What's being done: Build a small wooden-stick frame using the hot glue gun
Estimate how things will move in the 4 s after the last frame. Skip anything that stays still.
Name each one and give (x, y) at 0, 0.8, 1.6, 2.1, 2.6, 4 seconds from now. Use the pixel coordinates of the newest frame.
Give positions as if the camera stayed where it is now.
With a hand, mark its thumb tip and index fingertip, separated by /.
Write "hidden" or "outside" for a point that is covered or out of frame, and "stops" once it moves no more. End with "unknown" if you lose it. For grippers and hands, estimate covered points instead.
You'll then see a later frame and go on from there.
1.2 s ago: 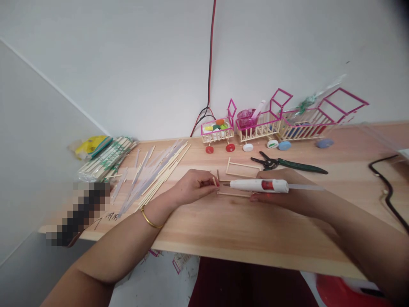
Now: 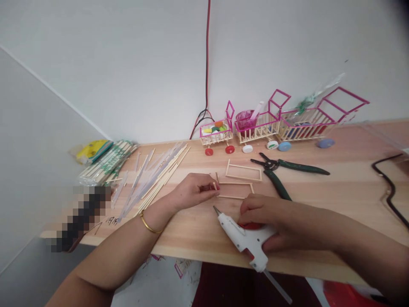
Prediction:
right hand: (267, 251)/(249, 239) (267, 253)/(244, 235) (272, 258)/(241, 229) (265, 219)/(245, 201) (237, 195)/(237, 198) (238, 196)/(239, 199)

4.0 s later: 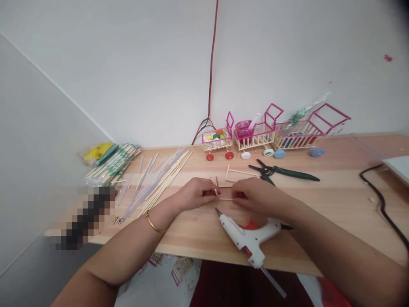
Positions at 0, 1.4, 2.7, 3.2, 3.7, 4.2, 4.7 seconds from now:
left hand: (219, 198)/(220, 197) (218, 198)/(219, 199) (217, 197)/(219, 198) (216, 198)/(217, 195) (212, 190)/(213, 183) (214, 190)/(218, 184) (219, 187)/(220, 186)
right hand: (237, 198)/(238, 201) (237, 198)/(237, 201) (236, 198)/(237, 202) (235, 200)/(237, 203) (237, 200)/(238, 203) (242, 182)/(242, 185) (243, 177)/(245, 181)

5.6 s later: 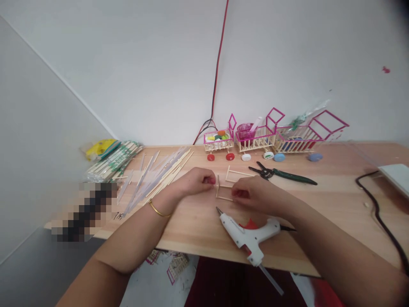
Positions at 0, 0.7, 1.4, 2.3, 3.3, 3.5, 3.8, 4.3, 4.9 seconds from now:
left hand: (212, 188)/(213, 187) (217, 196)/(219, 195) (216, 197)/(219, 197) (216, 196)/(218, 195) (211, 194)/(216, 195) (213, 193)/(218, 195) (213, 194)/(217, 196) (213, 193)/(218, 196) (215, 186)/(216, 186)

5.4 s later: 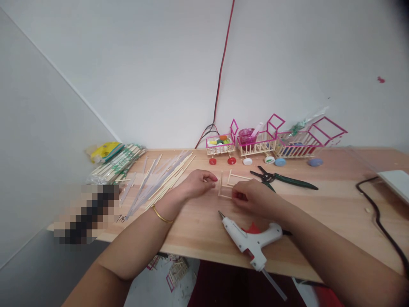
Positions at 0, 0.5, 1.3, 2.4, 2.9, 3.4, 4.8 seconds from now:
short wooden stick: (220, 190) (219, 190) (218, 190) (214, 188) (213, 189) (212, 188) (216, 191)
left hand: (216, 185)/(217, 183) (213, 190)/(214, 188) (210, 184)/(214, 183) (213, 185)/(216, 185) (215, 186)/(218, 185) (213, 186)/(216, 185) (216, 197)/(218, 198)

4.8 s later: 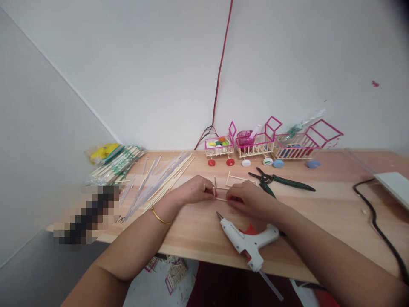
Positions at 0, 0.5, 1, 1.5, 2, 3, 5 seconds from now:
left hand: (214, 199)/(216, 199) (214, 199)/(216, 199) (215, 200)/(215, 199) (215, 198)/(217, 197) (214, 198)/(216, 198) (213, 199)/(216, 198) (210, 185)/(213, 183)
right hand: (229, 200)/(230, 203) (229, 200)/(229, 204) (230, 202)/(230, 204) (230, 202)/(230, 204) (230, 201)/(230, 204) (230, 202)/(231, 204) (244, 186)/(245, 193)

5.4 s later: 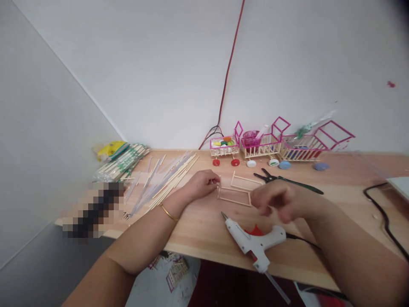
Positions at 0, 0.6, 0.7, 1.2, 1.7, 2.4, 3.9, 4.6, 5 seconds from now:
flat rectangular wooden stick frame: (246, 182) (246, 182) (246, 182) (246, 182) (246, 182) (246, 182) (242, 180) (242, 179) (239, 178)
short wooden stick: (219, 192) (218, 192) (218, 192) (218, 193) (218, 192) (220, 192) (215, 184) stops
left hand: (218, 186)/(220, 185) (221, 188)/(222, 187) (220, 188)/(222, 187) (214, 188)/(215, 188) (217, 188)/(219, 190) (219, 188)/(222, 190) (214, 190)/(219, 186) (216, 192)/(219, 188) (218, 196)/(220, 189)
right hand: (260, 216)/(254, 212) (245, 196)/(247, 199) (245, 197)/(246, 200) (241, 202)/(243, 206) (241, 203)/(243, 206) (241, 203)/(244, 207) (246, 186)/(248, 191) (250, 184)/(252, 188) (245, 184)/(245, 187)

